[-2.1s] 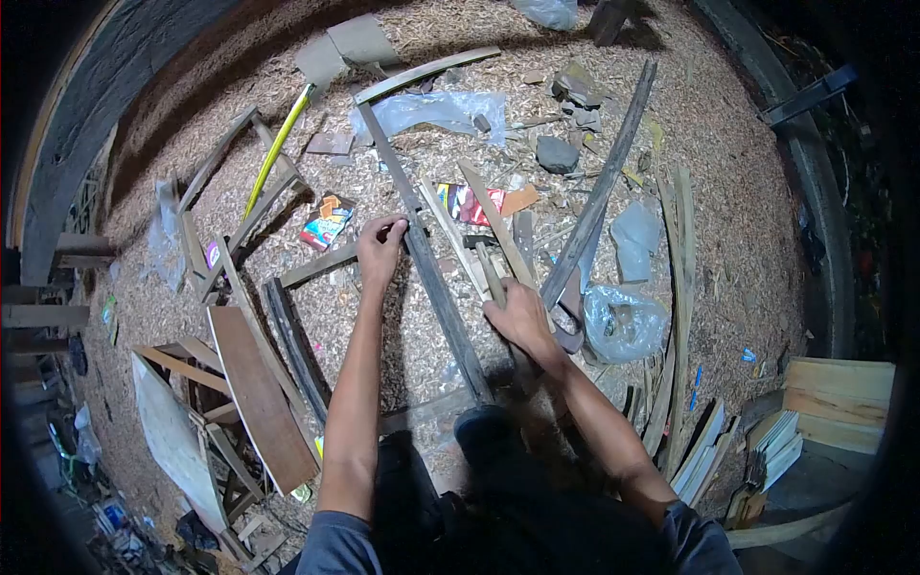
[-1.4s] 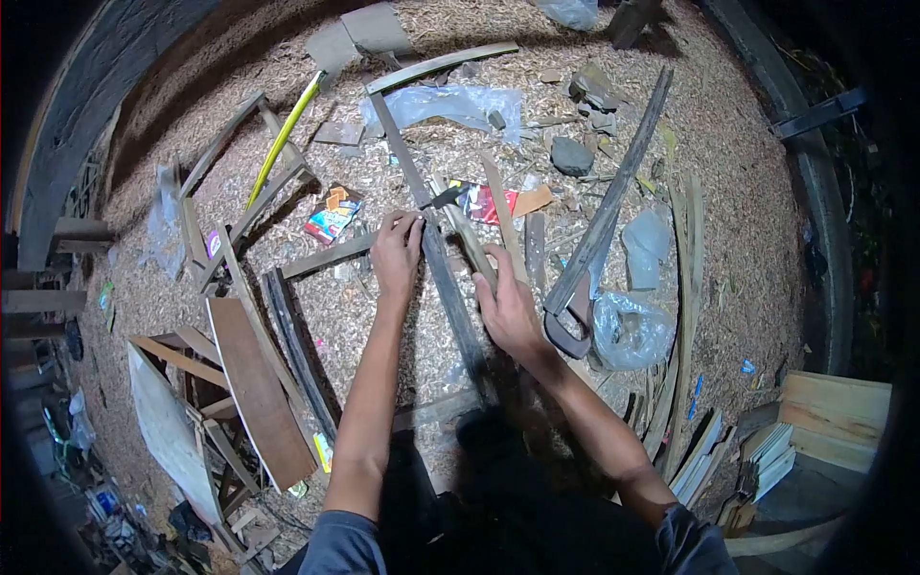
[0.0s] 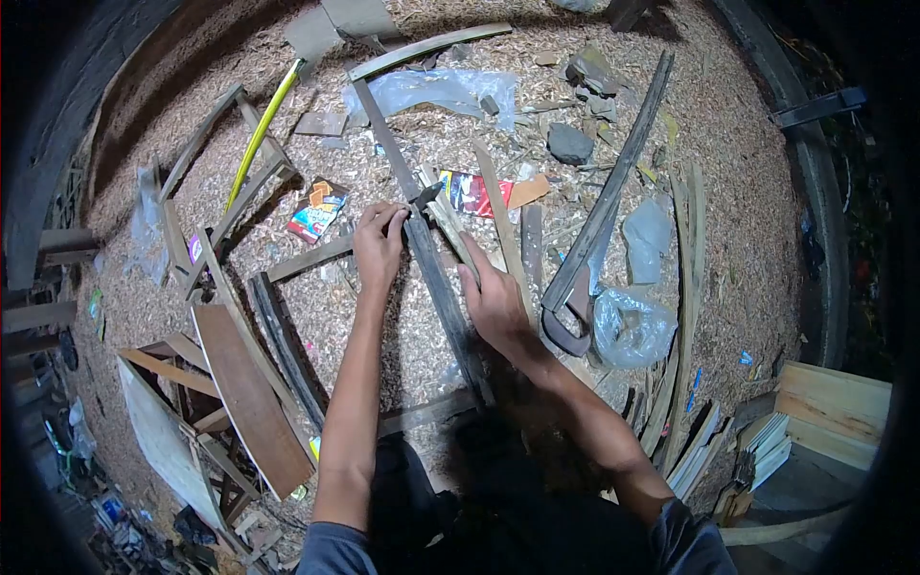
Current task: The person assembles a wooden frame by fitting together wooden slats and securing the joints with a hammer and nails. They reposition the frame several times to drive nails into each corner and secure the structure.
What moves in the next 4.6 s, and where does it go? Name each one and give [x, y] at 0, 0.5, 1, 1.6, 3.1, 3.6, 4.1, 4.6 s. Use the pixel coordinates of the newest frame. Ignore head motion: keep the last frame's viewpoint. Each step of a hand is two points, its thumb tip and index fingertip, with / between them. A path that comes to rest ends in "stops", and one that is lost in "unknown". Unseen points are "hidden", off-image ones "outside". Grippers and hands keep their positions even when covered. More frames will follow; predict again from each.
hammer with wooden handle: [450, 231] [443, 233] [442, 232] [446, 221] [442, 223] [431, 233] [442, 224] [457, 219]
left hand: [400, 212]/[399, 206] [400, 213]/[399, 209] [406, 216]/[405, 207] [413, 213]/[411, 206] [415, 218]/[413, 213] [402, 214]/[399, 205] [378, 190]/[372, 205] [415, 215]/[411, 205]
right hand: [466, 269]/[468, 237] [462, 271]/[464, 236] [460, 270]/[462, 233] [459, 264]/[462, 224] [455, 261]/[462, 225] [446, 267]/[450, 232] [457, 262]/[463, 226] [461, 261]/[475, 238]

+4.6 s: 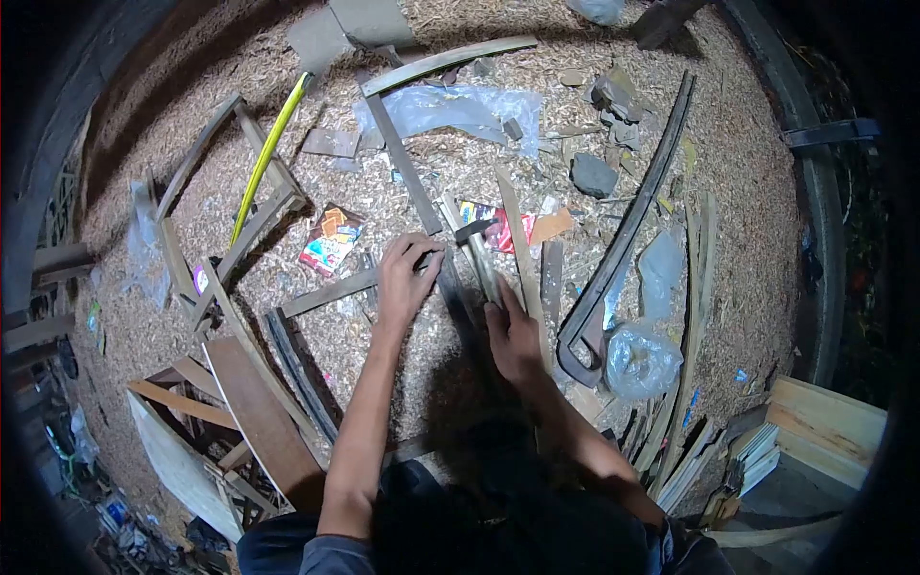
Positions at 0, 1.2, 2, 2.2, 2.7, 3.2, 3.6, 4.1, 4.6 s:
hammer with wooden handle: [483, 263] [471, 263] [468, 274] [467, 263] [467, 270] [460, 270] [488, 264] [465, 273] [488, 288]
left hand: [439, 257]/[435, 245] [437, 254]/[431, 252] [397, 222]/[391, 219] stops
right hand: [488, 308]/[500, 282] [489, 304]/[494, 265] [483, 312]/[488, 275] [485, 300]/[488, 260] [488, 309]/[486, 270] [482, 315]/[480, 272] [484, 307]/[486, 264] [486, 316]/[484, 280] [490, 319]/[498, 283]

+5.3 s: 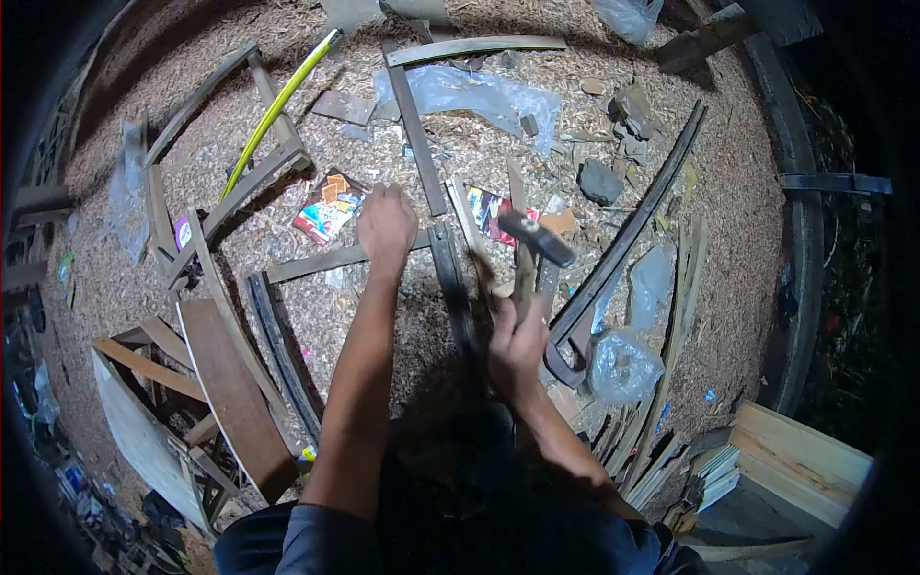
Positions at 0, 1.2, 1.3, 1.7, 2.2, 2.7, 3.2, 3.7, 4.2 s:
hammer with wooden handle: [526, 270] [471, 255] [522, 253] [507, 269] [470, 253] [459, 258] [471, 243] [463, 262] [471, 235]
right hand: [504, 300]/[510, 291] [480, 298]/[490, 294] [504, 294]/[515, 287] [487, 302]/[495, 295] [483, 299]/[491, 294] [473, 302]/[484, 300] [481, 291]/[491, 288] [468, 294]/[480, 297] [483, 283]/[497, 282]

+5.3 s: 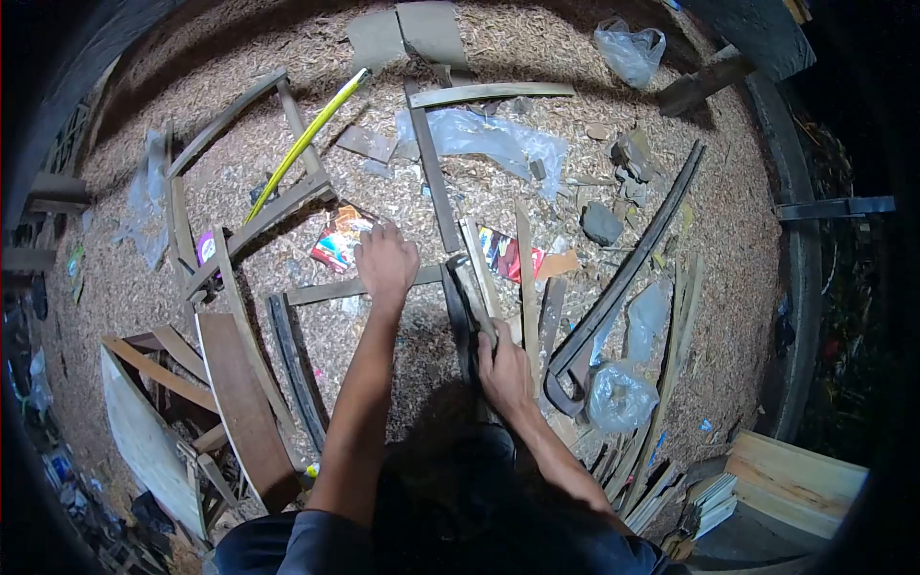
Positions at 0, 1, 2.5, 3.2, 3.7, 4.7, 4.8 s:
hammer with wooden handle: [470, 290] [467, 294] [499, 277] [490, 276] [468, 300] [505, 281] [462, 300]
right hand: [482, 337]/[493, 319] [485, 334]/[498, 337] [499, 329]/[510, 331] [486, 331]/[502, 334] [482, 338]/[493, 338] [499, 331]/[512, 334] [478, 336]/[492, 338]

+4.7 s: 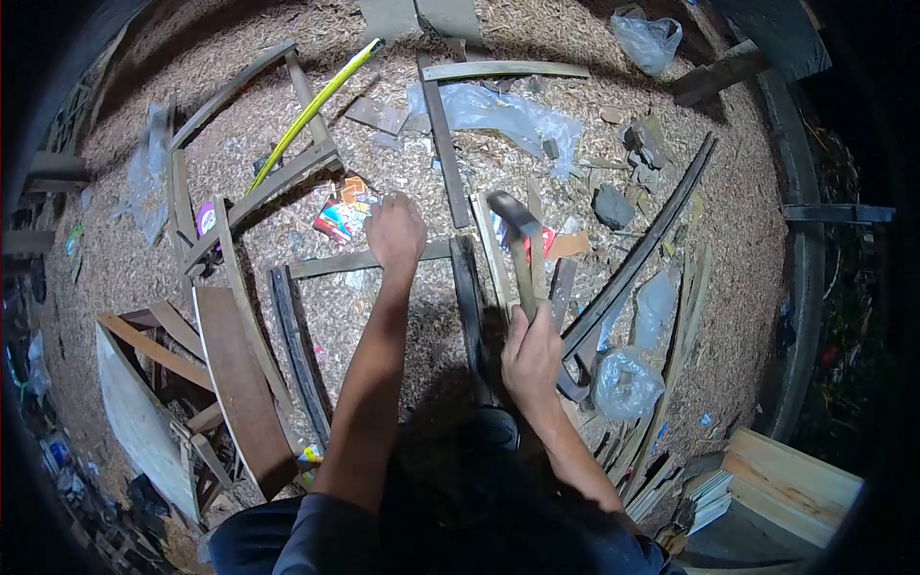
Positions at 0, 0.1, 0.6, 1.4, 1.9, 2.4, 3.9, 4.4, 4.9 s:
hammer with wooden handle: [520, 256] [472, 277] [484, 260] [495, 254] [522, 274] [561, 311] stops
dark rectangular wooden frame: [470, 316] [470, 316] [470, 316] [470, 316] [470, 316] [470, 316] [400, 193] [385, 198] [372, 257]
left hand: [408, 203]/[402, 205] [409, 203]/[403, 206] [409, 205]/[403, 204] [411, 211]/[403, 201] [457, 247]/[450, 236] [457, 235]/[449, 229] [285, 299]/[271, 293] [292, 320]/[266, 311] [301, 352]/[280, 351]
right hand: [512, 308]/[524, 312] [486, 315]/[500, 318] [501, 304]/[514, 308] [506, 304]/[515, 311] [521, 321]/[521, 330] [560, 367]/[557, 363] [500, 311]/[543, 263] [497, 292]/[532, 244] [468, 339]/[490, 314]

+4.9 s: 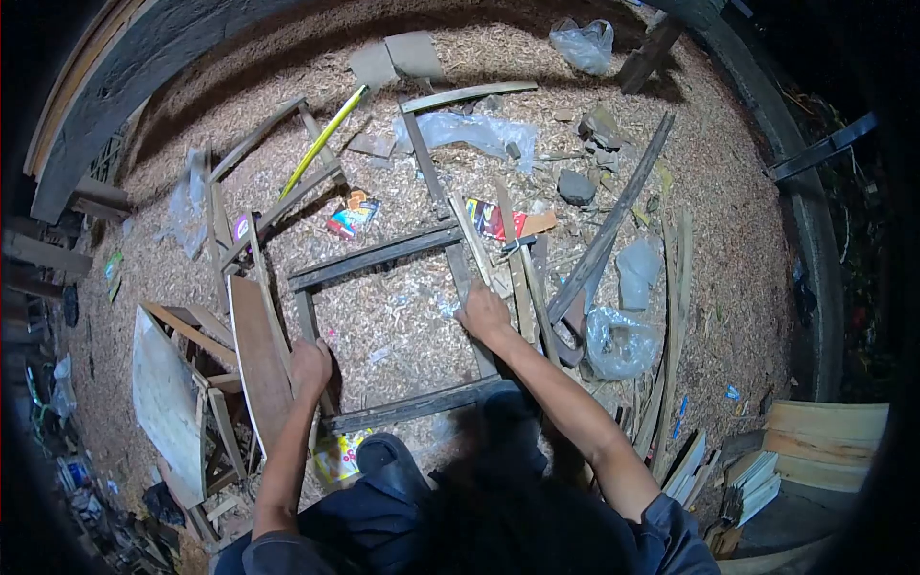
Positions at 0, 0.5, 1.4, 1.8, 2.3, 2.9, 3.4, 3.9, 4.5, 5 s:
hammer with wooden handle: [528, 267] [524, 264] [459, 236] [463, 239] [464, 239] [460, 242] [457, 238] [454, 234] [452, 250] [441, 247]
left hand: [316, 336]/[299, 339] [419, 209]/[410, 224] [423, 219]/[418, 239] [431, 244]/[421, 228] [434, 243]/[418, 235] [435, 253]/[414, 237] [432, 253]/[415, 240] [435, 255]/[415, 243] [437, 259]/[420, 240] [425, 255]/[411, 228]
right hand: [459, 312]/[477, 288] [526, 296]/[539, 281] [466, 259]/[474, 260] [475, 261]/[481, 270] [474, 262]/[480, 272] [477, 266]/[480, 274] [468, 262]/[474, 263] [462, 257]/[467, 258] [460, 276]/[465, 277] [446, 271]/[446, 279]

